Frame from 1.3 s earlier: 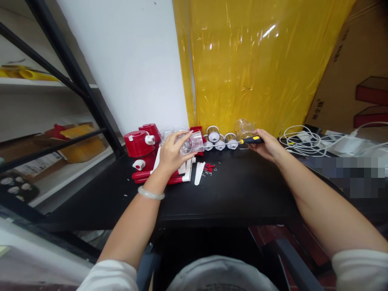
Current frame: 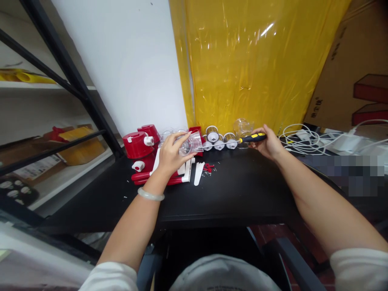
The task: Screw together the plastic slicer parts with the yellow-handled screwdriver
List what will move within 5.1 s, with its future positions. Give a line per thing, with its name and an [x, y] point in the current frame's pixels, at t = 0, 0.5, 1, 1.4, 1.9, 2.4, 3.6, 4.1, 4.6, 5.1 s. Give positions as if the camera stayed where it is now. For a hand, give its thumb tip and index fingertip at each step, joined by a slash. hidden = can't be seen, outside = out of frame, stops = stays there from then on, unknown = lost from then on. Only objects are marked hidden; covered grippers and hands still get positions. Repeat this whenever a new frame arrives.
yellow and black screwdriver: [245, 140] [244, 139] [244, 139] [245, 140] [246, 139] [244, 138] [251, 138] [244, 144] [238, 150] [251, 155]
clear plastic slicer housing: [191, 144] [191, 142] [191, 144] [191, 143] [191, 143] [190, 143] [192, 144] [193, 145] [195, 146] [202, 145]
left hand: [195, 152]/[191, 133] [195, 152]/[190, 133] [195, 151]/[190, 133] [196, 152]/[191, 133] [195, 152]/[190, 133] [193, 150]/[188, 132] [196, 152]/[191, 133] [197, 153]/[193, 134] [198, 155]/[195, 135] [201, 151]/[209, 137]
right hand: [258, 125]/[255, 134] [254, 129]/[255, 133] [252, 132]/[256, 133] [259, 124]/[254, 134] [255, 130]/[257, 132] [253, 132]/[257, 132] [259, 126]/[262, 132] [253, 135]/[256, 140] [242, 148]/[246, 146] [234, 130]/[224, 137]

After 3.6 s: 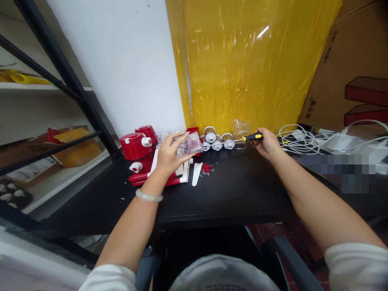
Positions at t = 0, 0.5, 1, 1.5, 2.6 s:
yellow and black screwdriver: [247, 138] [241, 144] [236, 150] [248, 155] [248, 155]
clear plastic slicer housing: [190, 145] [191, 145] [193, 146] [200, 146] [204, 129]
left hand: [194, 153]/[189, 134] [195, 154]/[191, 135] [196, 155]/[192, 136] [199, 152]/[206, 138] [216, 129]/[195, 116]
right hand: [256, 127]/[259, 132] [250, 135]/[253, 140] [240, 148]/[243, 147] [231, 131]/[221, 138] [225, 140]/[214, 135]

